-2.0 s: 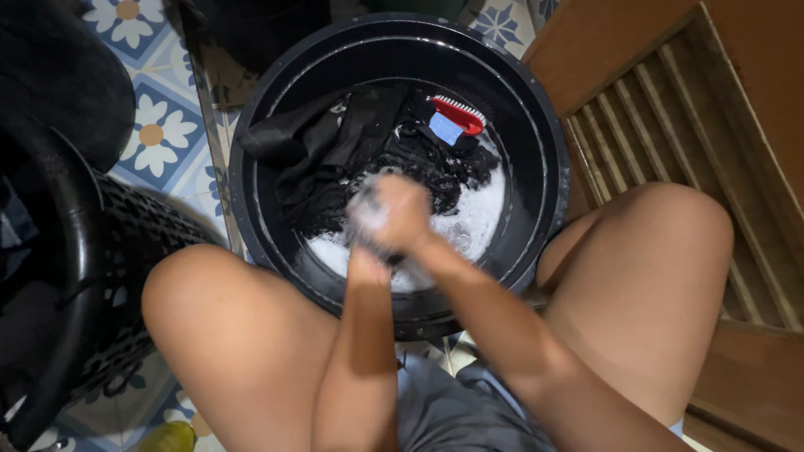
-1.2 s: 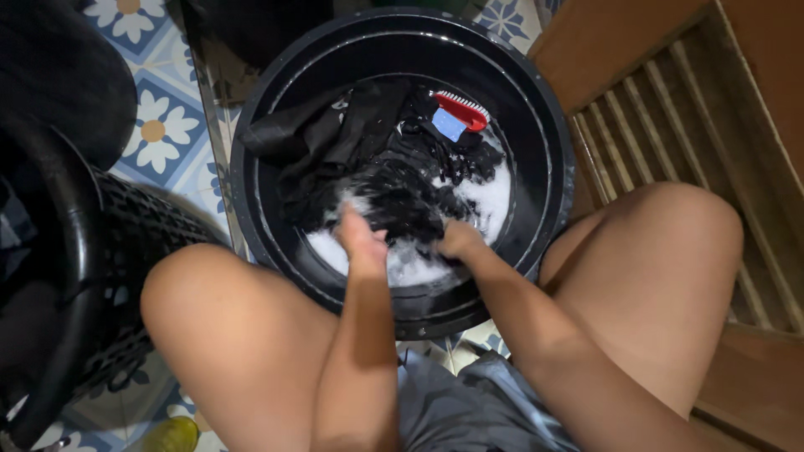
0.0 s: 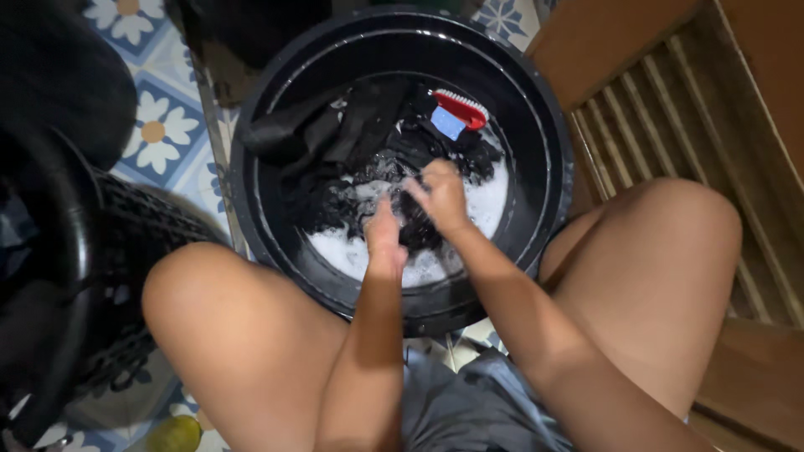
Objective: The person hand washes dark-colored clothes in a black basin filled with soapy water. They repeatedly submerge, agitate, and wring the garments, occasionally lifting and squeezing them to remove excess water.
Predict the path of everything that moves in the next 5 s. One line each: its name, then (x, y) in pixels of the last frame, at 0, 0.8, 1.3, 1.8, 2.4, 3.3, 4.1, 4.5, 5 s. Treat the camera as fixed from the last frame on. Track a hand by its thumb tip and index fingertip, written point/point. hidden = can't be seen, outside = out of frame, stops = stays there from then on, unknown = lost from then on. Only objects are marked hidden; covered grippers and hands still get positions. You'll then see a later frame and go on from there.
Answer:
wet black garment: (404, 217) (388, 221) (402, 214) (397, 215) (391, 221) (404, 229) (399, 218) (389, 215) (409, 226)
left hand: (382, 200)/(393, 208) (362, 197)/(375, 204) (390, 204)/(393, 207) (386, 199)/(401, 204) (377, 203)/(345, 212) (407, 245)/(372, 204) (370, 207)/(389, 191) (362, 187)/(385, 179) (394, 219)/(368, 218)
right hand: (407, 182)/(422, 185) (398, 228)/(404, 223) (405, 188)/(418, 190) (402, 195)/(414, 196) (389, 241)/(394, 225) (425, 256)/(427, 208) (369, 222)/(376, 200) (374, 215)/(382, 198) (442, 201)/(457, 182)

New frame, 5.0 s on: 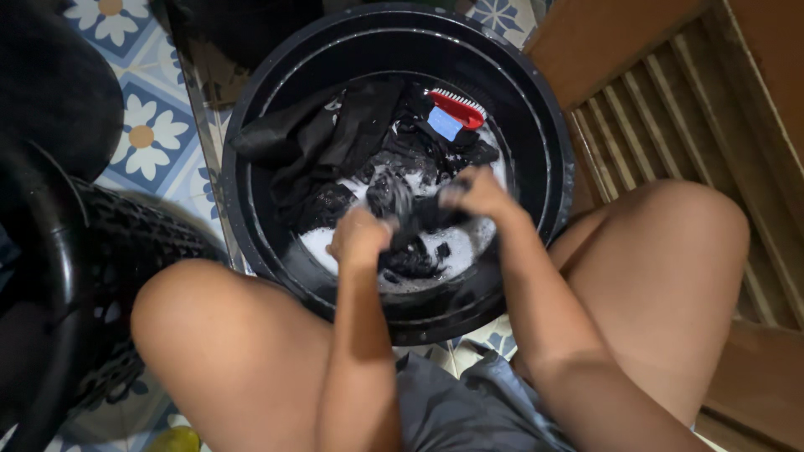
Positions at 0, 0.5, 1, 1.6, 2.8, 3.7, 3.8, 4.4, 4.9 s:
wet black garment: (408, 226) (417, 241) (395, 220) (407, 232) (416, 211) (410, 225) (408, 228) (423, 242) (419, 236)
left hand: (393, 219)/(367, 218) (407, 242)/(389, 237) (365, 214)/(386, 206) (413, 272)/(391, 206) (383, 218)/(360, 175) (358, 213)/(358, 186) (355, 211)/(369, 188) (386, 225)/(404, 198) (374, 209)/(389, 199)
right hand: (441, 200)/(455, 180) (447, 237)/(455, 214) (371, 233)/(382, 222) (418, 276)/(420, 232) (465, 215)/(446, 192) (449, 198)/(420, 200) (442, 204)/(417, 204) (462, 195)/(421, 195) (446, 203)/(431, 204)

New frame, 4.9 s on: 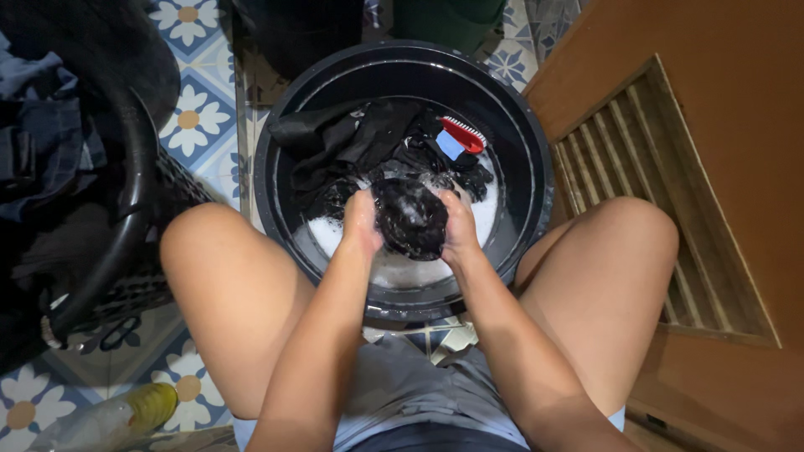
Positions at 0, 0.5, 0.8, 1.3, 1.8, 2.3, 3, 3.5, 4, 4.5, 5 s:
wet black garment: (411, 218) (412, 206) (412, 212) (416, 205) (408, 232) (285, 99) (104, 79) (71, 65) (73, 57) stops
black garment with white tag: (450, 171) (450, 171) (450, 171) (450, 171) (450, 171) (450, 171) (450, 171) (450, 171) (450, 171) (417, 167) (418, 171)
blue soap bar: (450, 144) (450, 144) (450, 144) (450, 144) (450, 144) (450, 144) (450, 144) (450, 144) (450, 144) (450, 144) (452, 123)
left hand: (376, 190)/(391, 184) (392, 178)/(381, 160) (412, 190)/(389, 173) (389, 175)/(399, 177) (406, 200)/(417, 205) (259, 91)/(218, 79) (190, 125)/(158, 107) (180, 113)/(123, 75) (395, 203)/(370, 178) (417, 184)/(406, 160) (397, 179)/(400, 167)
right hand: (439, 191)/(425, 191) (436, 176)/(414, 172) (455, 178)/(409, 190) (423, 197)/(435, 182) (410, 233)/(411, 211) (363, 88)/(368, 45) (212, 166)/(212, 158) (401, 161)/(399, 155) (433, 195)/(443, 173) (448, 156)/(431, 129) (448, 144)/(443, 129)

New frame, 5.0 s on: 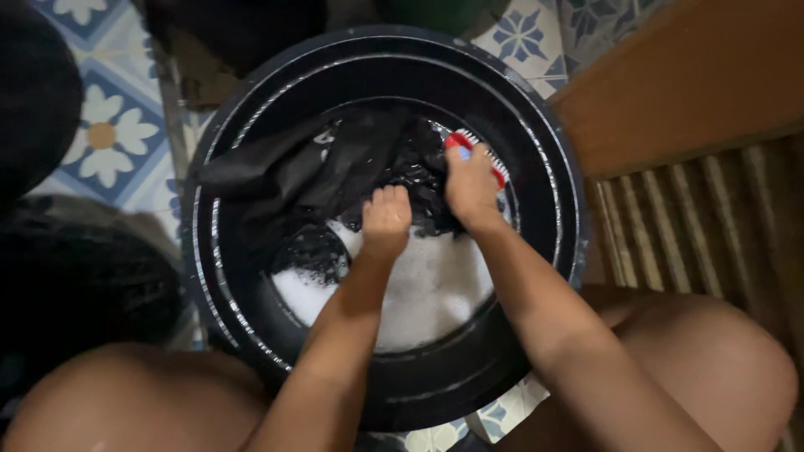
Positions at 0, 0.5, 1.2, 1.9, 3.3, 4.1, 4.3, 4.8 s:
black garment with white tag: (421, 195) (422, 213) (411, 255) (397, 242) (424, 265) (412, 264) (416, 272) (405, 295)
blue soap bar: (462, 153) (476, 227) (438, 286) hidden (472, 283) (473, 254) (470, 265) hidden
left hand: (397, 214)/(400, 201) (413, 231)/(395, 202) (379, 257)/(362, 233) (388, 283)/(391, 272) (399, 257)/(400, 252) (357, 258)/(349, 243) (383, 268)/(382, 252) (360, 248)/(349, 223)
right hand: (457, 175)/(451, 157) (463, 223)/(472, 209) (432, 249)/(422, 245) (417, 294)/(410, 274) (474, 235)/(473, 220) (445, 246)/(459, 229) (451, 254)/(458, 244) (435, 242)/(421, 235)

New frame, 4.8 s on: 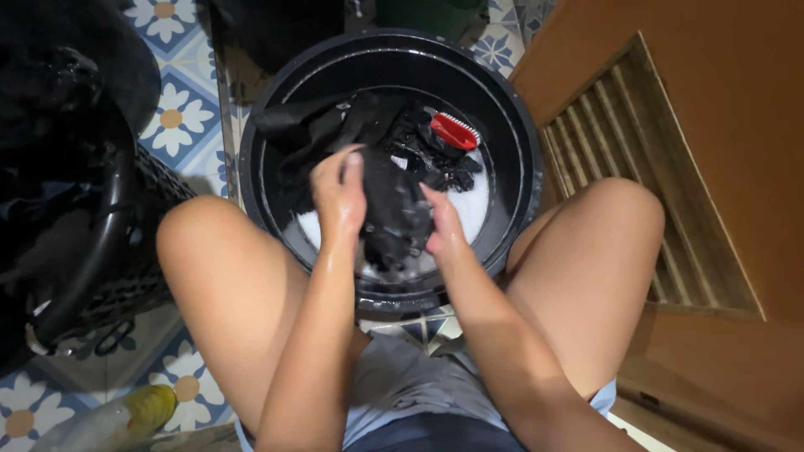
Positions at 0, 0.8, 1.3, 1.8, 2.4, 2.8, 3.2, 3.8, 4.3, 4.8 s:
black garment with white tag: (394, 211) (401, 213) (405, 207) (407, 192) (405, 189) (400, 201) (406, 196) (419, 199) (392, 201) (397, 219)
blue soap bar: hidden hidden (452, 214) (454, 236) hidden hidden hidden hidden hidden hidden
left hand: (359, 153)/(351, 142) (377, 210)/(371, 208) (387, 216)/(381, 198) (390, 164)/(392, 151) (375, 182)/(388, 167) (380, 195)/(399, 196) (395, 196)/(409, 200) (409, 196)/(423, 195) (374, 188)/(376, 178) (378, 182)/(368, 170)
right hand: (420, 180)/(409, 178) (447, 212)/(463, 198) (438, 212)/(463, 205) (463, 206)/(463, 206) (421, 178)/(408, 173) (424, 174)/(421, 168) (438, 171)/(431, 165) (456, 172)/(436, 165) (405, 185)/(405, 181) (401, 211)/(402, 202)

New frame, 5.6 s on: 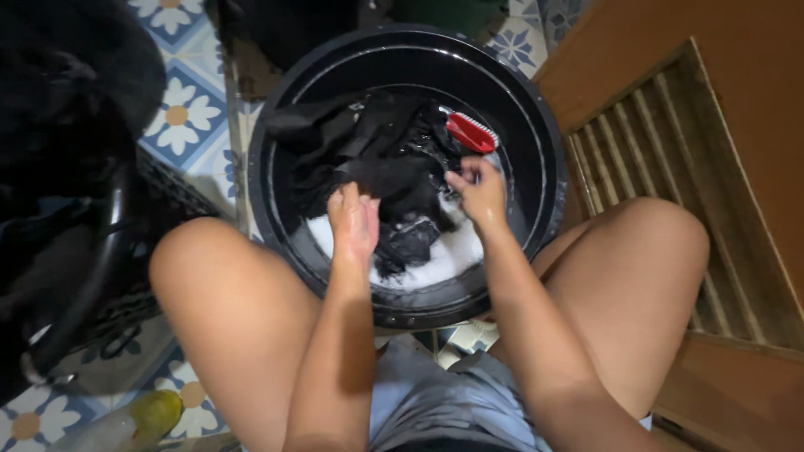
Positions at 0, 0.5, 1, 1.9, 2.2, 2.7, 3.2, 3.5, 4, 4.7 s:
black garment with white tag: (402, 207) (388, 186) (387, 193) (392, 194) (393, 192) (398, 203) stops
blue soap bar: (475, 177) (479, 204) (460, 234) hidden hidden hidden hidden hidden hidden hidden
left hand: (353, 174)/(366, 173) (305, 161)/(400, 164) (361, 193)/(369, 180) (344, 178)/(384, 164) (349, 176)/(391, 163) (380, 184)/(394, 181) (367, 193)/(387, 191) (373, 191)/(394, 187) (374, 184)/(397, 175) (367, 195)/(392, 186)
right hand: (449, 179)/(461, 170) (500, 189)/(489, 182) (479, 226)/(469, 218) (389, 201)/(387, 182) (403, 198)/(399, 184) (413, 185)/(399, 180) (391, 219)/(388, 201) (400, 208)/(395, 195) (441, 184)/(424, 179) (396, 175)/(400, 179)

